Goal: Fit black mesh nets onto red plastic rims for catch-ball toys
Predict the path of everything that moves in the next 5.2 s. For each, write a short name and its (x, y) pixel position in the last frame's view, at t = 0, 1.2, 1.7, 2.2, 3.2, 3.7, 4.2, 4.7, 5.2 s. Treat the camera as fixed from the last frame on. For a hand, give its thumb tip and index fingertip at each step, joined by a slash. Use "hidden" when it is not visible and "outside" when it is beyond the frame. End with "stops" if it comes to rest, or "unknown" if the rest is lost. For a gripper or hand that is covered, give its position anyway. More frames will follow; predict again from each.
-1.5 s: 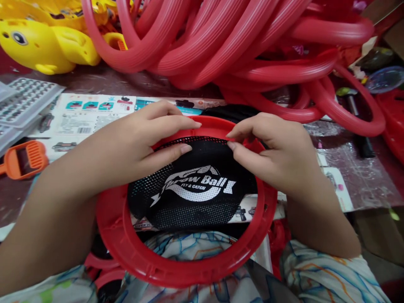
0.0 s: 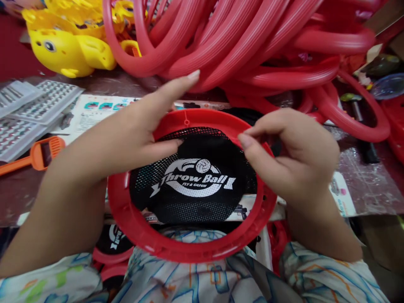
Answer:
red plastic rim: (192, 186) (191, 200) (177, 200) (177, 199) (182, 197) (184, 195) stops
black mesh net with white Throw Ball logo: (191, 178) (173, 201) (173, 197) (174, 195) (179, 192) (184, 189) stops
left hand: (183, 135)/(201, 77) (186, 128)/(192, 116) (195, 147)/(195, 150) (194, 142)/(188, 150) (195, 141)/(187, 150) (196, 145)/(186, 150) (195, 145)/(186, 150) (193, 146)/(201, 146) (199, 155)/(215, 152)
right hand: (238, 139)/(239, 140) (202, 198)/(188, 179) (224, 172)/(207, 165) (220, 164)/(211, 156) (227, 158)/(214, 148) (235, 155)/(226, 153) (235, 156)/(229, 156) (236, 153)/(226, 154) (234, 155)/(227, 153)

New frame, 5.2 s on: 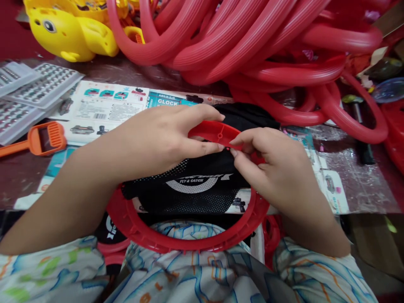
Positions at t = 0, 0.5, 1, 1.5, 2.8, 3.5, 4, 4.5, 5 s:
red plastic rim: (189, 185) (189, 175) (187, 179) (195, 185) (188, 181) (188, 182) stops
black mesh net with white Throw Ball logo: (188, 179) (177, 172) (172, 170) (180, 174) (182, 175) (186, 176) stops
left hand: (204, 145)/(219, 145) (170, 107)/(189, 108) (165, 111)/(172, 91) (208, 113)/(206, 102) (205, 125)/(204, 128) (200, 124)/(201, 131) (201, 124)/(201, 132) (210, 146)/(226, 137) (210, 150)/(222, 136)
right hand: (238, 147)/(231, 145) (210, 188)/(209, 171) (195, 185)/(197, 139) (216, 167)/(212, 165) (229, 148)/(220, 134) (242, 144)/(235, 139) (243, 140)/(237, 134) (238, 141)/(233, 134) (239, 140)/(232, 131)

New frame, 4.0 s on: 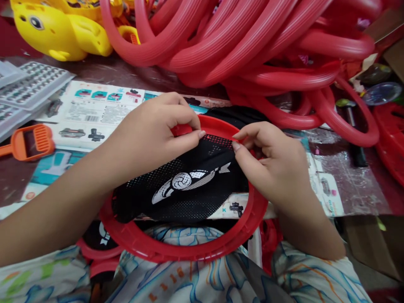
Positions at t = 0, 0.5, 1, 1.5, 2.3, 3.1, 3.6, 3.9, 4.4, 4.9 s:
red plastic rim: (184, 188) (185, 189) (185, 190) (187, 188) (182, 188) (192, 181) (188, 186) (194, 184) (193, 189) (189, 187)
black mesh net with white Throw Ball logo: (182, 181) (183, 181) (183, 181) (179, 179) (164, 185) (167, 186) (171, 180) (173, 177) (178, 186) (178, 188)
left hand: (197, 129)/(197, 136) (207, 152)/(222, 141) (207, 155)/(218, 140) (200, 132)/(214, 109) (169, 125)/(176, 83) (170, 130)/(182, 93) (170, 127)/(173, 96) (196, 127)/(180, 111) (206, 126)/(222, 108) (209, 133)/(204, 140)
right hand: (240, 145)/(234, 139) (235, 145)/(230, 139) (236, 145)/(229, 135) (227, 165)/(228, 170) (196, 189)/(192, 142) (192, 195)/(182, 156) (224, 166)/(201, 163) (207, 170)/(200, 167) (232, 162)/(214, 153) (231, 155)/(222, 141)

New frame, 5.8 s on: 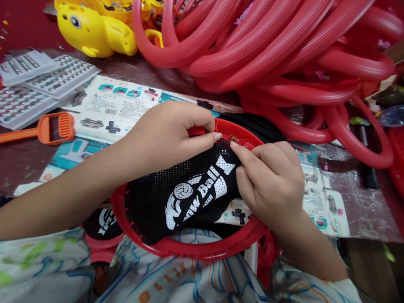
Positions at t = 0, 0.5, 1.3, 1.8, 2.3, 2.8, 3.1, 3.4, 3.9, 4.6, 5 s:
red plastic rim: (193, 189) (193, 192) (203, 187) (201, 186) (200, 188) (199, 187) (200, 186) (202, 186) (203, 187) (202, 188) (203, 168)
black mesh net with white Throw Ball logo: (185, 189) (185, 189) (192, 189) (191, 188) (189, 189) (189, 187) (189, 187) (190, 187) (192, 189) (192, 189) (191, 178)
left hand: (215, 130)/(202, 142) (215, 133)/(202, 140) (206, 131)/(200, 133) (206, 131)/(202, 132) (208, 135)/(218, 132) (207, 148)/(232, 146) (211, 151)/(232, 148) (217, 152)/(228, 146) (209, 152)/(226, 149) (210, 150)/(228, 146) (203, 126)/(217, 82)
right hand: (241, 157)/(232, 142) (237, 155)/(229, 140) (250, 153)/(240, 142) (249, 150)/(239, 150) (245, 150)/(232, 148) (249, 148)/(243, 143) (249, 151)/(243, 146) (252, 154)/(247, 145) (259, 158)/(251, 145) (260, 156)/(252, 143) (226, 200)/(233, 201)

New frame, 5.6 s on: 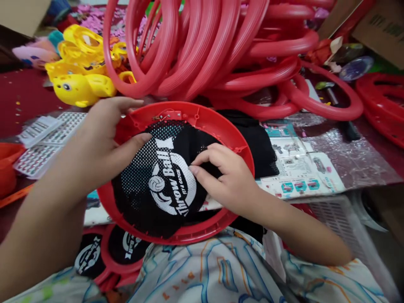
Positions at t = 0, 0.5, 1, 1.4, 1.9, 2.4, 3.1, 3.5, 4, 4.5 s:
red plastic rim: (175, 173) (181, 185) (178, 176) (177, 178) (179, 179) (182, 178) (182, 180) (181, 178) (175, 167) (177, 176)
black mesh net with white Throw Ball logo: (165, 178) (170, 184) (169, 179) (170, 180) (171, 182) (174, 182) (176, 183) (175, 180) (166, 176) (166, 181)
left hand: (148, 131)/(142, 98) (172, 128)/(166, 117) (196, 130)/(193, 134) (197, 128)/(193, 133) (195, 130)/(192, 136) (192, 133)/(192, 137) (194, 138)/(207, 135) (191, 136)/(202, 126) (160, 124)/(163, 99) (160, 134)/(163, 109)
right hand: (192, 166)/(192, 169) (205, 148)/(194, 146) (209, 147)/(200, 142) (210, 143)/(201, 135) (211, 144)/(202, 138) (221, 140)/(213, 135) (220, 140)/(211, 136) (221, 137)/(216, 136) (183, 170)/(186, 161) (178, 160)/(189, 167)

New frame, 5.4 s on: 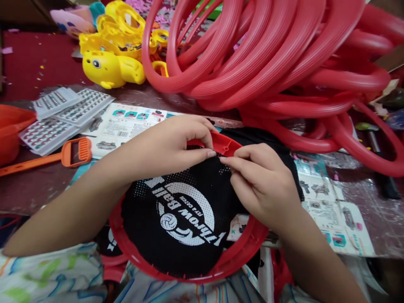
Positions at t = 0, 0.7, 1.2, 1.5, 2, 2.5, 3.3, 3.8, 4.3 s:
red plastic rim: (189, 205) (193, 202) (194, 201) (194, 201) (193, 201) (191, 201) (180, 201) stops
left hand: (213, 149)/(208, 154) (207, 148)/(205, 155) (206, 147)/(206, 154) (208, 150)/(217, 144) (206, 162)/(221, 157) (200, 150)/(215, 133) (197, 150)/(213, 130) (199, 156)/(219, 141) (200, 157)/(220, 146)
right hand: (236, 165)/(220, 160) (232, 165)/(219, 159) (240, 163)/(236, 146) (238, 162)/(235, 146) (247, 177)/(242, 170) (199, 202)/(209, 175) (227, 198)/(235, 178) (247, 193)/(234, 177) (248, 184)/(239, 171)

